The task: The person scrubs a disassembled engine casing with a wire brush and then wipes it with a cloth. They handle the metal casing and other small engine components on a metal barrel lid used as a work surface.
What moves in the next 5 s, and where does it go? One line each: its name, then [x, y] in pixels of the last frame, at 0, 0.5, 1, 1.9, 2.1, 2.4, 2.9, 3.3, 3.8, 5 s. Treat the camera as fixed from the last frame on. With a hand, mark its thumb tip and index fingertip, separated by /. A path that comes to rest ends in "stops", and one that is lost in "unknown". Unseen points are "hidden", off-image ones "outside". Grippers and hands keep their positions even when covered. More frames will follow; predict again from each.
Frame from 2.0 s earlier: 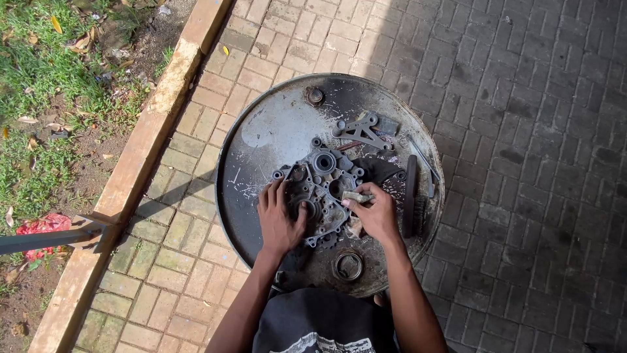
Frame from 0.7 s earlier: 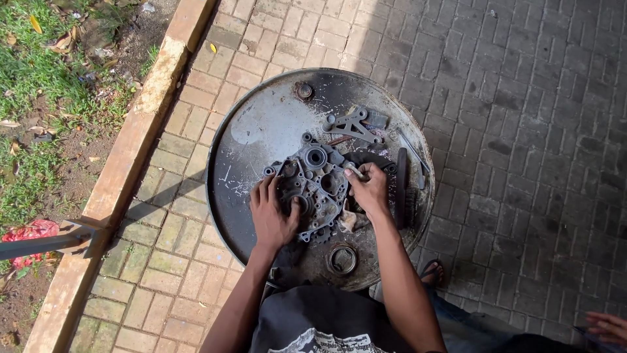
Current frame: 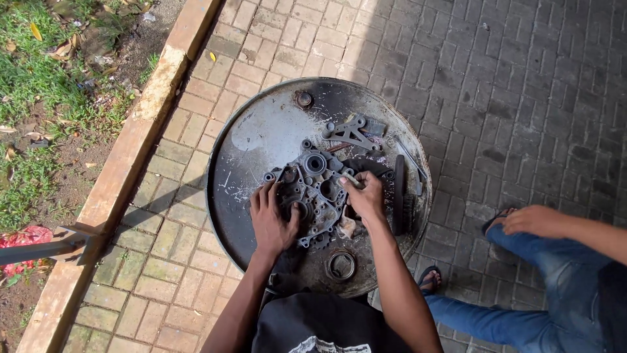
small grey-green abrasive block: [352, 180] [352, 182] [346, 195] [328, 196] [322, 187] [326, 191] [322, 185] [324, 187] [331, 193] [332, 197]
right hand: [345, 179]/[355, 181] [344, 180]/[353, 184] [339, 198]/[350, 200] [321, 204]/[330, 206] [316, 195]/[325, 199] [321, 196]/[328, 200] [315, 191]/[323, 193] [318, 193]/[326, 197] [325, 202]/[334, 204] [325, 203]/[333, 206]

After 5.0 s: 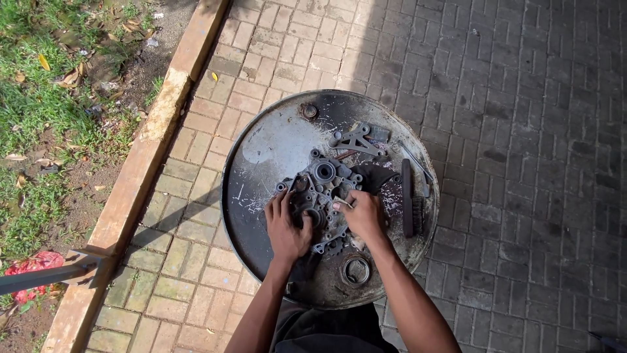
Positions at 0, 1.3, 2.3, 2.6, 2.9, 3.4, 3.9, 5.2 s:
small grey-green abrasive block: [343, 203] [332, 188] [339, 197] [327, 187] [325, 185] [318, 182] [316, 183] [323, 183]
right hand: [336, 209]/[344, 212] [326, 194]/[339, 196] [332, 203]/[344, 204] [323, 195]/[335, 194] [319, 193]/[332, 191] [314, 189]/[327, 187] [311, 190]/[325, 190] [318, 193]/[332, 191]

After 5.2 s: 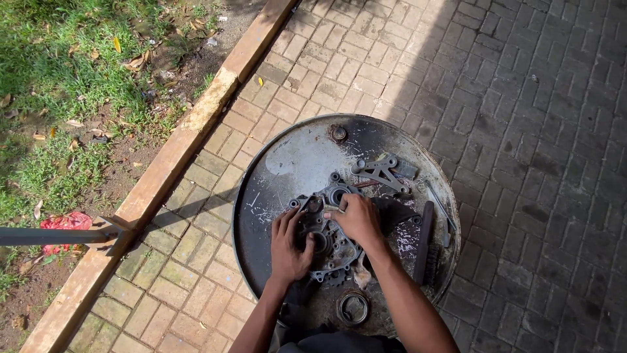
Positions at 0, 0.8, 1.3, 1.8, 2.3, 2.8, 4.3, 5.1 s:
small grey-green abrasive block: [333, 209] [347, 224] [345, 220] [341, 214] [367, 238] [365, 240] [358, 216] [353, 214]
right hand: [326, 218]/[342, 218] [339, 234]/[355, 235] [337, 229]/[353, 231] [333, 222]/[349, 225] [369, 246]/[374, 249] [361, 245]/[360, 238] [353, 216]/[351, 212] [344, 219]/[344, 217]

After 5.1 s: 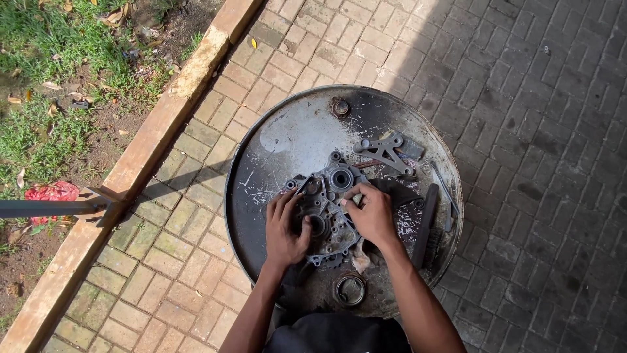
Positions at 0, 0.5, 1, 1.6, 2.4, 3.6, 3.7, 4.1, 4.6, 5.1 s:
small grey-green abrasive block: [355, 199] [361, 194] [359, 196] [353, 191] [348, 193] [349, 219] [348, 218] [348, 217] [348, 214] [353, 222]
right hand: [346, 204]/[346, 201] [350, 198]/[355, 193] [343, 192]/[355, 194] [345, 188]/[354, 193] [339, 191]/[349, 194] [346, 234]/[344, 219] [348, 232]/[343, 217] [355, 234]/[341, 217] [352, 241]/[341, 214] [345, 255]/[345, 222]

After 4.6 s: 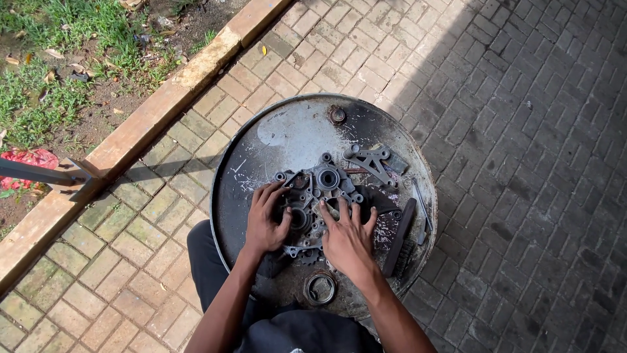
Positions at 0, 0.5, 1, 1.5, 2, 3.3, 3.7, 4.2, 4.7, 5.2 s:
small grey-green abrasive block: [330, 210] [334, 218] [334, 216] [330, 208] [321, 200] [316, 178] [313, 176] [310, 178] stops
right hand: [330, 235]/[324, 209] [322, 246]/[327, 217] [311, 237]/[325, 214] [311, 231]/[323, 205] [299, 225]/[314, 197] [296, 204]/[314, 173] [296, 201]/[314, 172] [296, 202]/[311, 175] [295, 207]/[309, 176] [296, 213]/[313, 179]

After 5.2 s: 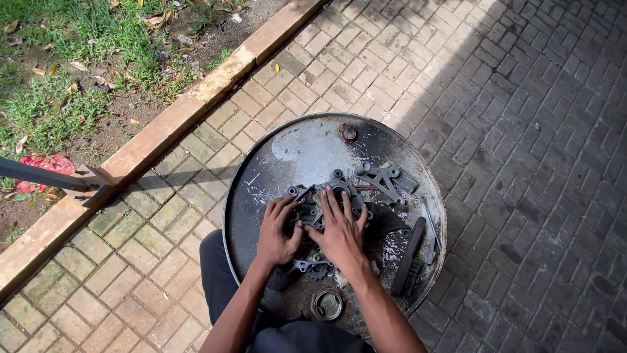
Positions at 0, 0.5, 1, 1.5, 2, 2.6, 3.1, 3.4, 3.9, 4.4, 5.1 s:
small grey-green abrasive block: [320, 198] [326, 209] [323, 202] [322, 201] [319, 203] [316, 195] [317, 200] [316, 196] [318, 201] [321, 211] [356, 214]
right hand: [306, 228]/[324, 195] [309, 237]/[326, 206] [308, 225]/[325, 198] [316, 218]/[323, 200] [318, 215]/[322, 201] [315, 204]/[320, 191] [316, 210]/[321, 198] [315, 203]/[320, 190] [317, 209]/[320, 197] [317, 220]/[321, 207] [354, 218]/[354, 210]

